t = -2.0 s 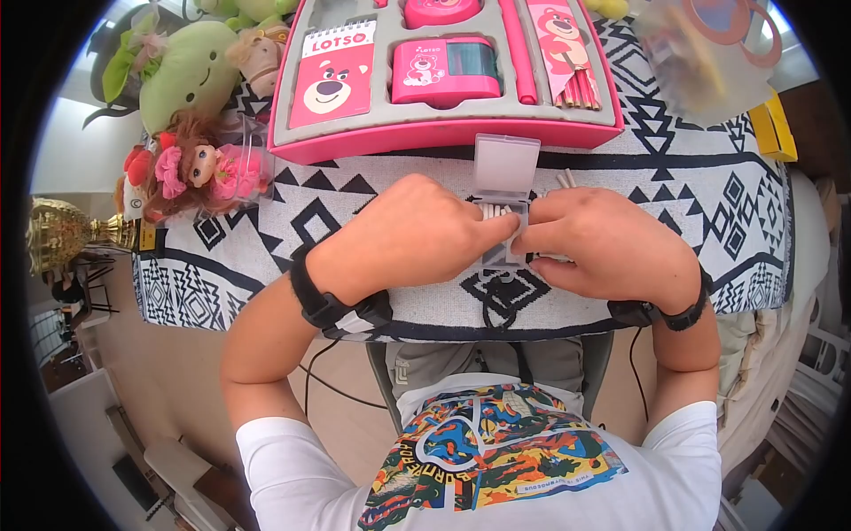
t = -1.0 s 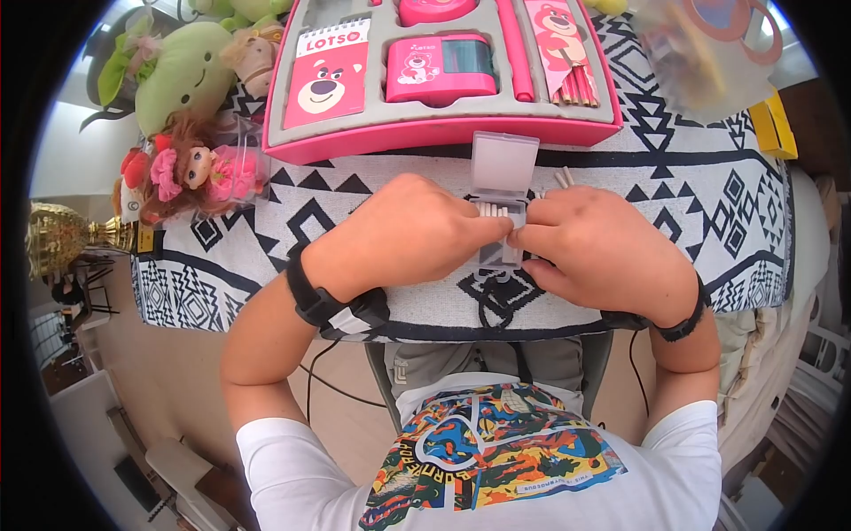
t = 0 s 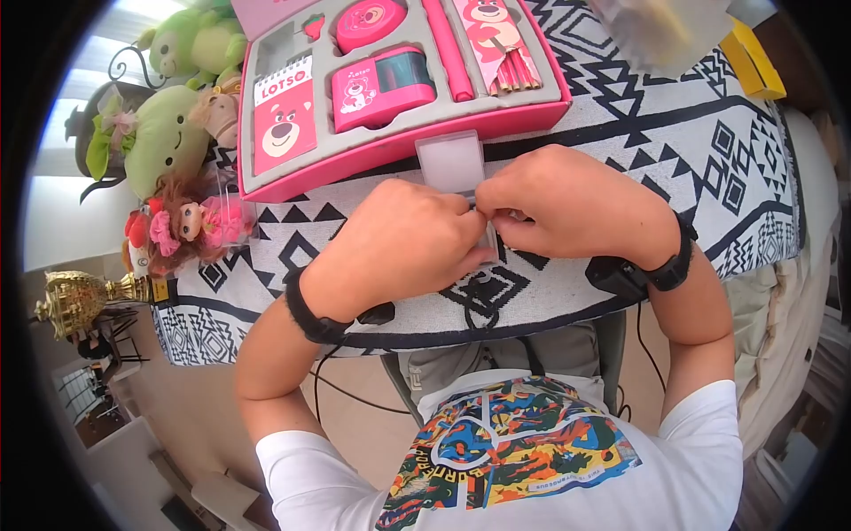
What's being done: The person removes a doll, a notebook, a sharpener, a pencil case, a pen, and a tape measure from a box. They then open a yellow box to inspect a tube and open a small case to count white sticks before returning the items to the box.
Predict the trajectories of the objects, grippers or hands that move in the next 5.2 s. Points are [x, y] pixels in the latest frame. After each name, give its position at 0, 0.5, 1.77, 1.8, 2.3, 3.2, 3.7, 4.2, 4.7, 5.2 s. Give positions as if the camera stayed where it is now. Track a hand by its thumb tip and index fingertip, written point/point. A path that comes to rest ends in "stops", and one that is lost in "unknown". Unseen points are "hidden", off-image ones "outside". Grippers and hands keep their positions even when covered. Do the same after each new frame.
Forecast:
short white stick: hidden hidden hidden hidden [504, 216] [502, 219] [506, 217] [495, 233] [437, 243] [450, 250]
left hand: [473, 254]/[455, 237] [471, 242]/[447, 237] [425, 247]/[395, 243] [425, 247]/[395, 244] [426, 245]/[397, 241] [426, 241]/[403, 236] [428, 241]/[404, 237] [428, 241]/[404, 237] [421, 242]/[400, 239] [421, 265]/[415, 266]
right hand: [508, 219]/[509, 212] [509, 219]/[506, 212] [535, 246]/[525, 241] [536, 247]/[527, 243] [537, 250]/[530, 241] [543, 258]/[529, 246] [543, 250]/[529, 242] [498, 238]/[489, 216] [455, 257]/[456, 231] [465, 255]/[455, 238]

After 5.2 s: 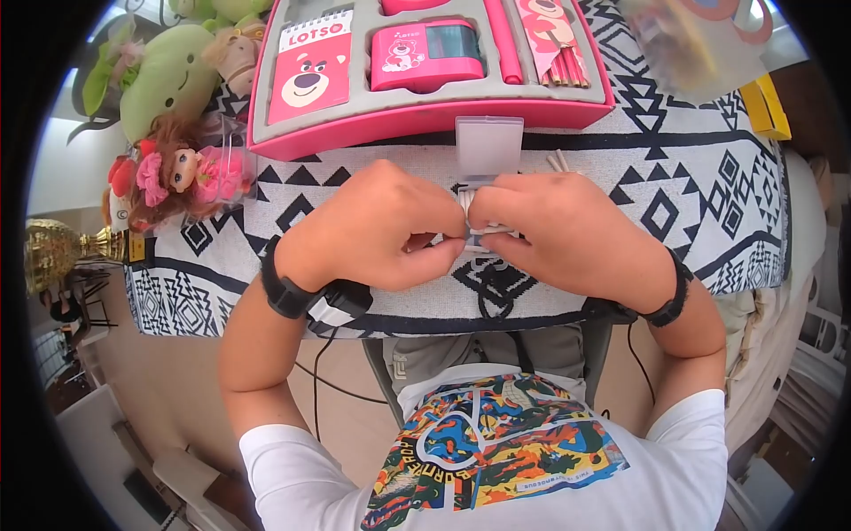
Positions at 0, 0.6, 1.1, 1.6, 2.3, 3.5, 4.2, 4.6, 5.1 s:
short white stick: [484, 231] [478, 247] stops
short white stick: hidden hidden [494, 188] [490, 187] [472, 222] [485, 191] [468, 235] stops
left hand: [446, 245]/[440, 245] [441, 243]/[457, 240] [451, 246]/[484, 233] [445, 245]/[486, 241] [444, 248]/[429, 254] [449, 249]/[477, 240] [436, 240]/[435, 244] [449, 250]/[493, 231] [444, 244]/[479, 230]
right hand: [493, 239]/[487, 221] [487, 223]/[490, 207] [508, 188]/[501, 169] [511, 185]/[503, 170] [485, 226]/[480, 214] [510, 195]/[496, 181] [491, 240]/[487, 230] [551, 177]/[549, 160] [544, 190]/[542, 176]

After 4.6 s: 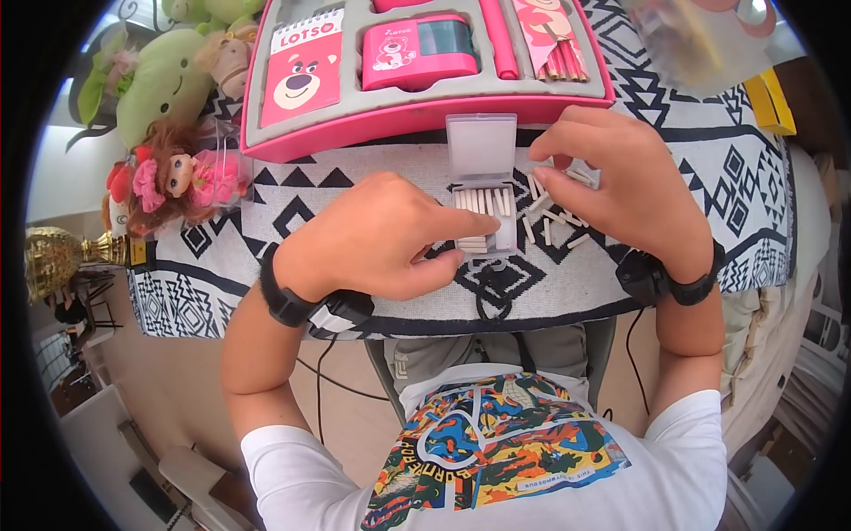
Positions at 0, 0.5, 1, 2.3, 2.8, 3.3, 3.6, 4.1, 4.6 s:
left hand: [444, 251]/[489, 231] [440, 245]/[475, 230] [425, 239]/[431, 245] [435, 236]/[456, 227] [437, 233]/[454, 229] [441, 235]/[455, 230] [457, 253]/[473, 247] [458, 258]/[484, 253] [460, 265]/[484, 258]
right hand: [549, 175]/[547, 158] [542, 189]/[540, 173] [488, 223]/[495, 217] [546, 191]/[551, 175] [505, 224]/[513, 214] [510, 239]/[514, 231] [550, 200]/[548, 187] [532, 228]/[527, 211] [537, 220]/[520, 196]

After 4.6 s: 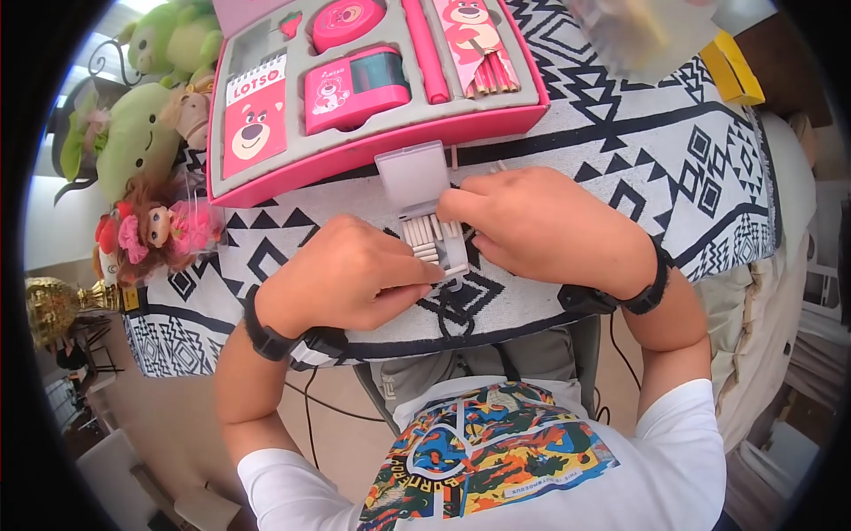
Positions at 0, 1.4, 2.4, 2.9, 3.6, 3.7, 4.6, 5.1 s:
left hand: [415, 288]/[436, 279] [413, 288]/[424, 284] [419, 279]/[435, 274] [416, 280]/[436, 269] [416, 276]/[425, 269] [414, 276]/[424, 269] [423, 294]/[414, 283] [428, 292]/[419, 279]
right hand: [486, 235]/[464, 215] [457, 260]/[453, 251] [509, 197]/[497, 186] [512, 216]/[505, 202] [460, 254]/[463, 246] [461, 255]/[465, 246] [494, 211]/[478, 189] [515, 198]/[500, 183]

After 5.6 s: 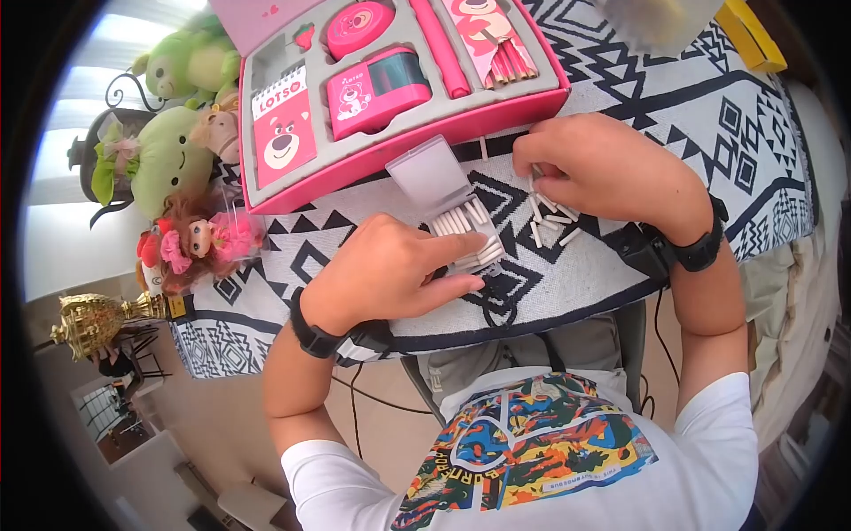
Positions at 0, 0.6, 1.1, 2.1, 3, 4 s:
short white stick: [483, 147] [483, 147] [483, 147] [485, 146] [494, 166] [484, 233]
left hand: [471, 287]/[482, 243] [460, 279]/[468, 245] [455, 270]/[460, 254] [455, 277]/[477, 247] [457, 271]/[443, 259] [455, 258]/[455, 246]
right hand: [549, 182]/[534, 168] [528, 182]/[532, 173] [494, 232]/[494, 222] [510, 173]/[496, 157] [516, 169]/[522, 161] [544, 169]/[536, 153]

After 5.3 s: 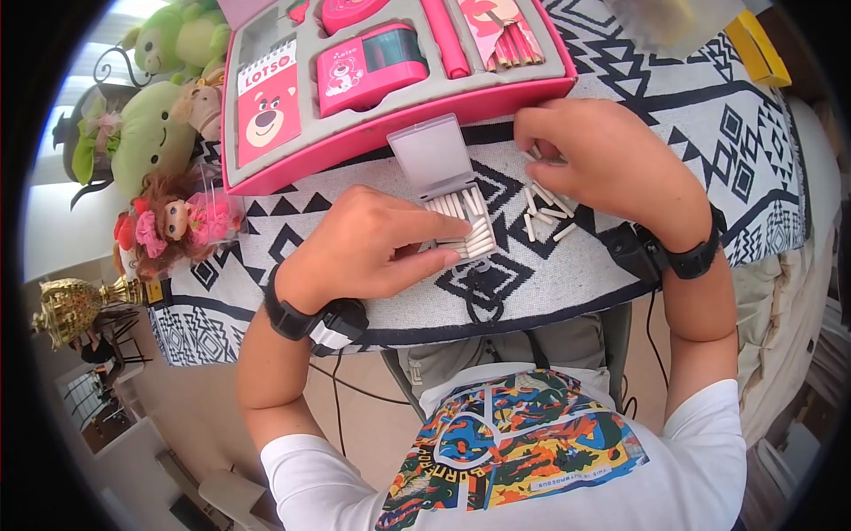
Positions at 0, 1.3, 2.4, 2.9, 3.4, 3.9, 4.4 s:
short white stick: [535, 153] [472, 209] stops
short white stick: hidden hidden hidden [532, 152] [523, 158] stops
left hand: [447, 260]/[457, 236] [443, 255]/[462, 231] [440, 255]/[458, 230] [445, 254]/[443, 239] [441, 255]/[436, 243] [517, 465]/[495, 433] [473, 476]/[465, 468]
right hand: [540, 162]/[540, 143] [494, 217]/[491, 205] [530, 155]/[525, 137] [550, 150]/[541, 130] [537, 161]/[530, 138] [535, 164]/[529, 150] [535, 162]/[527, 149]

